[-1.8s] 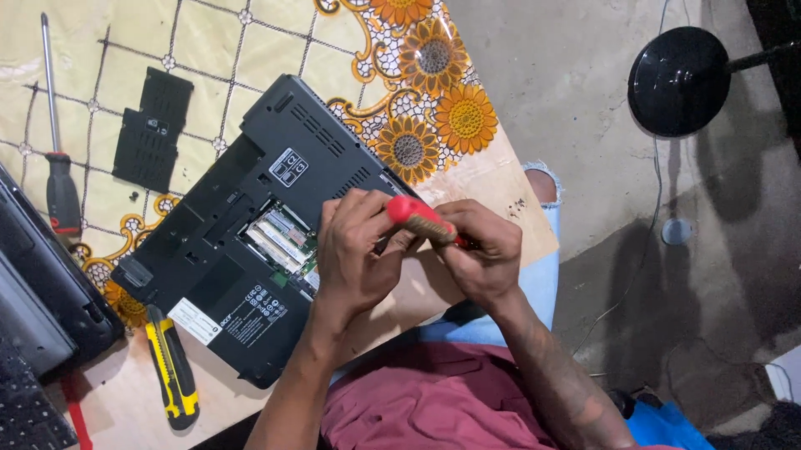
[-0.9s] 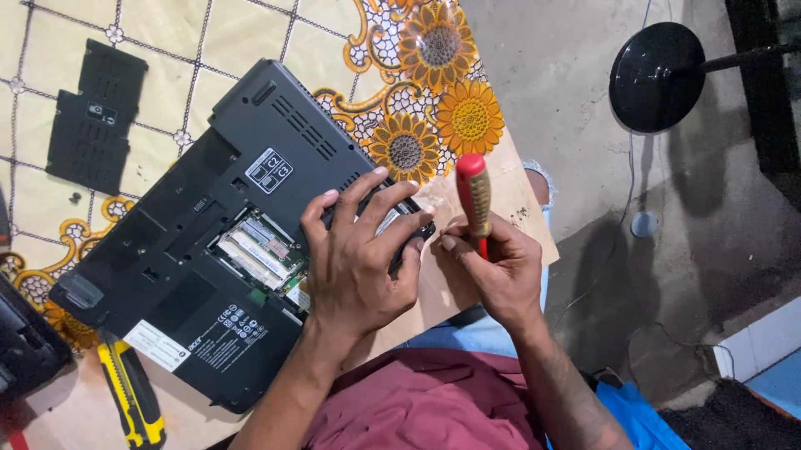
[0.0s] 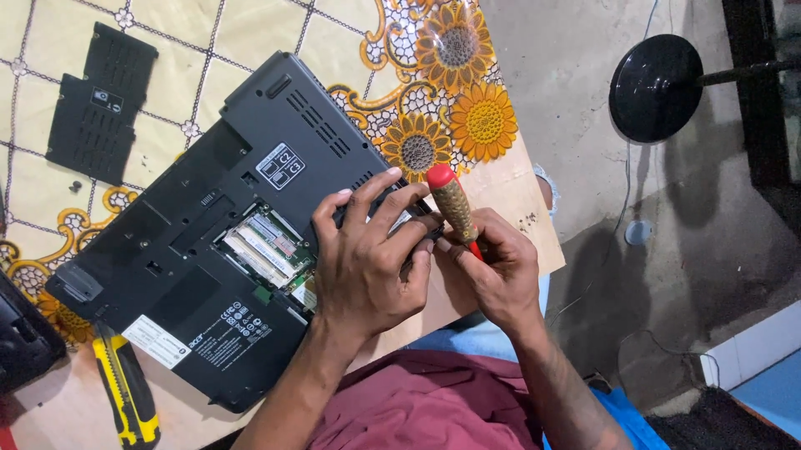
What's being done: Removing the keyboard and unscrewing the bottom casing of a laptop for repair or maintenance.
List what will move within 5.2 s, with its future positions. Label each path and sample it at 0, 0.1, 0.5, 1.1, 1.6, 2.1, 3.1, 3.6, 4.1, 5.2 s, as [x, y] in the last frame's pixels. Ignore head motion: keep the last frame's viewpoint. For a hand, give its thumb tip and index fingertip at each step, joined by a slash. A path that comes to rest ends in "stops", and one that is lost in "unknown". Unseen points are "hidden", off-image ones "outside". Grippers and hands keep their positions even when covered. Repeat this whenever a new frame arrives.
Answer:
red screwdriver with tan grip: [458, 216] [457, 216] [475, 209] [494, 204] [498, 209] [491, 206] [451, 206] [446, 215] [445, 212] [482, 209]
right hand: [444, 242]/[448, 239] [444, 242]/[449, 239] [445, 244]/[453, 228] [465, 240]/[466, 232] [469, 244]/[466, 230] [454, 248]/[460, 237] [446, 240]/[450, 229] [452, 246]/[448, 235] [452, 242]/[450, 232] [456, 242]/[464, 238]

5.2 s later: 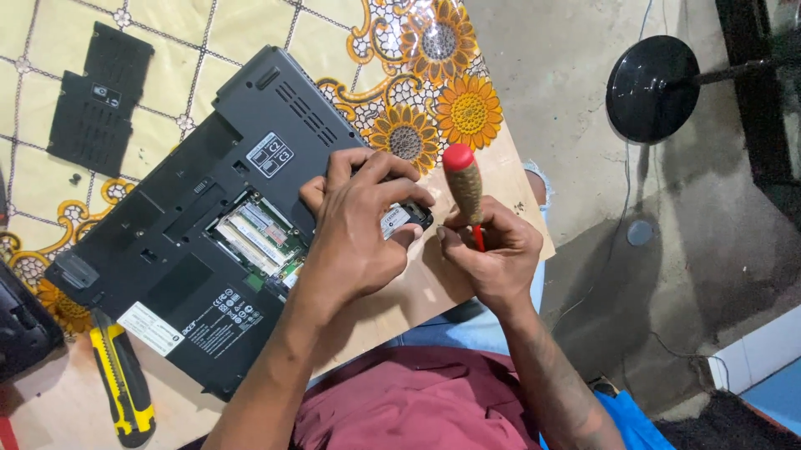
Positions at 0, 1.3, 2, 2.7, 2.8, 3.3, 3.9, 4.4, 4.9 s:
red screwdriver with tan grip: [467, 196] [382, 115] [395, 124] stops
left hand: [413, 235]/[430, 207] [415, 230]/[420, 233] [416, 229]/[421, 230] [407, 231]/[424, 213] stops
right hand: [443, 230]/[451, 225] [415, 144]/[409, 129] [430, 221]/[432, 215] [440, 227]/[439, 227] [442, 232]/[439, 229] [434, 230]/[429, 225] [434, 229]/[427, 221] [435, 225]/[430, 217] [431, 220]/[430, 215]

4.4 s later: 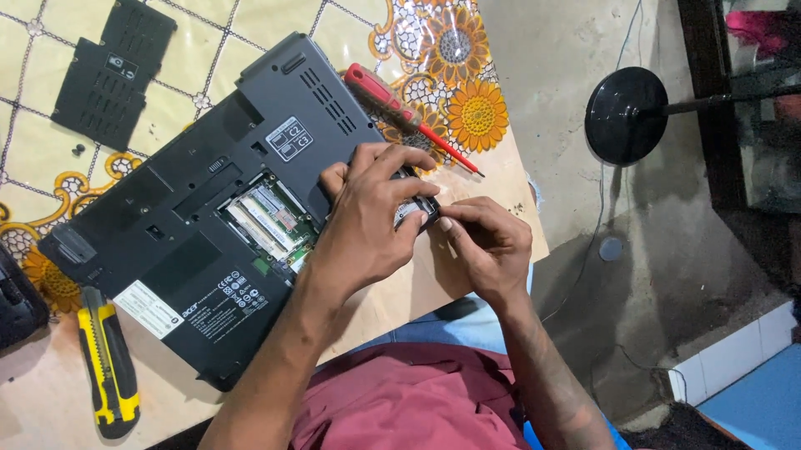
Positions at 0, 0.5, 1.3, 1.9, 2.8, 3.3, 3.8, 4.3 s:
left hand: [419, 220]/[437, 201] [421, 221]/[439, 201] [422, 223]/[439, 204] [421, 223]/[439, 204] [421, 223]/[437, 204] [419, 219]/[432, 194] [421, 217]/[430, 197] [402, 210]/[426, 191]
right hand: [444, 217]/[440, 209] [440, 213]/[439, 208] [442, 213]/[439, 207] [444, 213]/[439, 206] [442, 211]/[439, 203] [441, 213]/[437, 204] [440, 212]/[438, 203] [430, 127]/[434, 104]

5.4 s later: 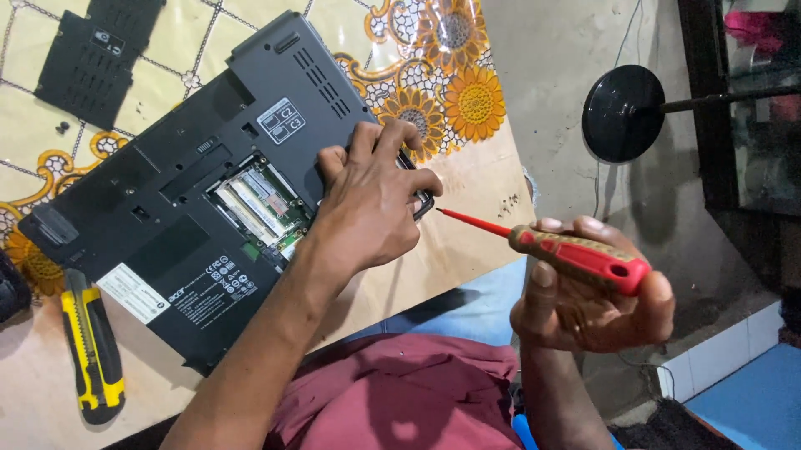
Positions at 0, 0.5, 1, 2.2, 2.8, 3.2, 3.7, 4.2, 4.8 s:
red screwdriver with tan grip: [551, 246] [532, 241] [528, 236] [505, 238] [485, 224] [493, 229] [511, 241] [507, 250] [507, 236]
left hand: [406, 203]/[438, 204] [401, 199]/[438, 208] [399, 203]/[438, 208] [383, 202]/[422, 177] [380, 206]/[420, 185] [387, 205]/[419, 184] [392, 205]/[419, 186] stops
right hand: [553, 261]/[656, 287] [532, 259]/[627, 279] [531, 256]/[625, 272] [537, 288]/[580, 276] [500, 255]/[542, 256] [508, 253]/[566, 260] [518, 279]/[594, 283] [529, 311]/[579, 296] [532, 260]/[577, 277]

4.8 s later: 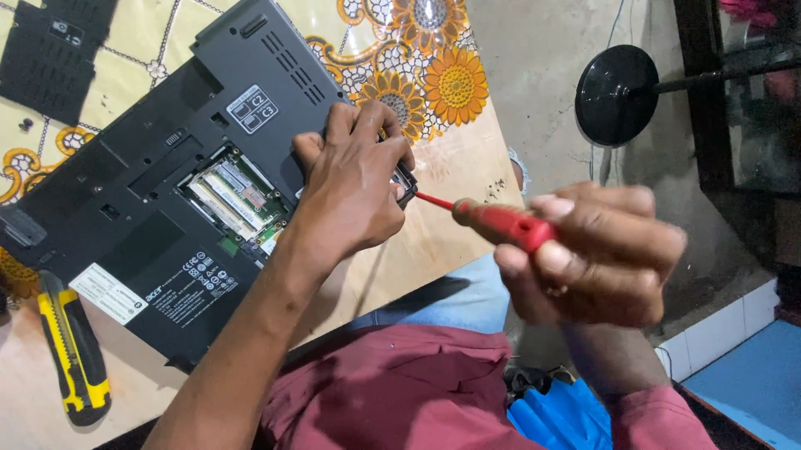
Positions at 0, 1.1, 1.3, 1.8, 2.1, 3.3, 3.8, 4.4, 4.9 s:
red screwdriver with tan grip: [484, 219] [495, 236] [470, 227] [461, 225] [477, 237] [459, 238] [471, 222] [446, 257] [456, 245]
right hand: [511, 243]/[555, 257] [499, 284]/[577, 282] [514, 277]/[523, 275] [502, 252]/[513, 265] [470, 280]/[536, 282] [479, 279]/[509, 273] [477, 264]/[542, 263] [450, 305]/[484, 291] [468, 281]/[507, 270]

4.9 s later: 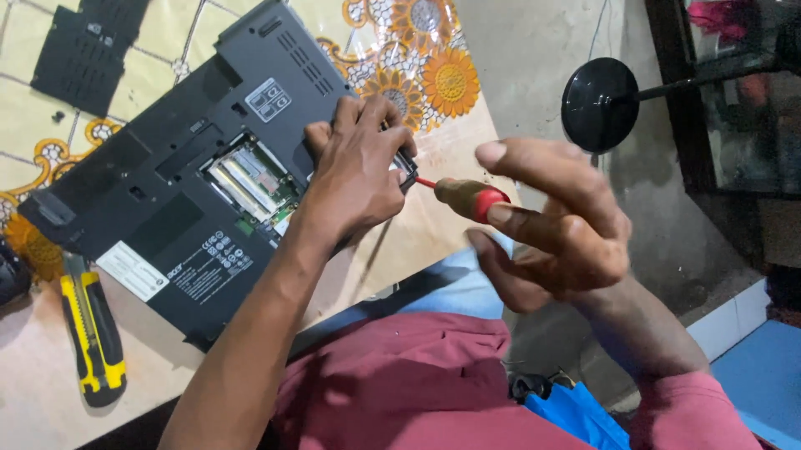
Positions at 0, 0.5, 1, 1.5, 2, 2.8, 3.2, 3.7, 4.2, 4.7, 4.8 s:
black Acer laptop: [224, 176] [224, 176] [224, 176] [224, 176] [240, 187] [234, 188] [213, 171] [198, 170] [184, 179] [281, 253] [297, 255]
red screwdriver with tan grip: [461, 196] [463, 204] [544, 206] [511, 233] [454, 215] [473, 200] [455, 176] [439, 158] [451, 137] [515, 106] [480, 87]
left hand: [381, 175]/[407, 161] [386, 175]/[407, 161] [354, 167]/[382, 145] [237, 343]/[174, 319] [270, 331]/[189, 307] [140, 353]/[76, 339] [68, 399]/[7, 335] [64, 347]/outside [40, 336]/outside [105, 421]/[78, 399] [148, 404]/[125, 388]
right hand: [471, 230]/[505, 212] [442, 227]/[492, 216] [580, 232]/[652, 220] [481, 203]/[488, 174] [408, 179]/[407, 150] [423, 177]/[407, 118] [388, 174]/[391, 92] [362, 186]/[368, 66] [355, 148]/[378, 32] [401, 121]/[431, 31] [382, 125]/[410, 48]

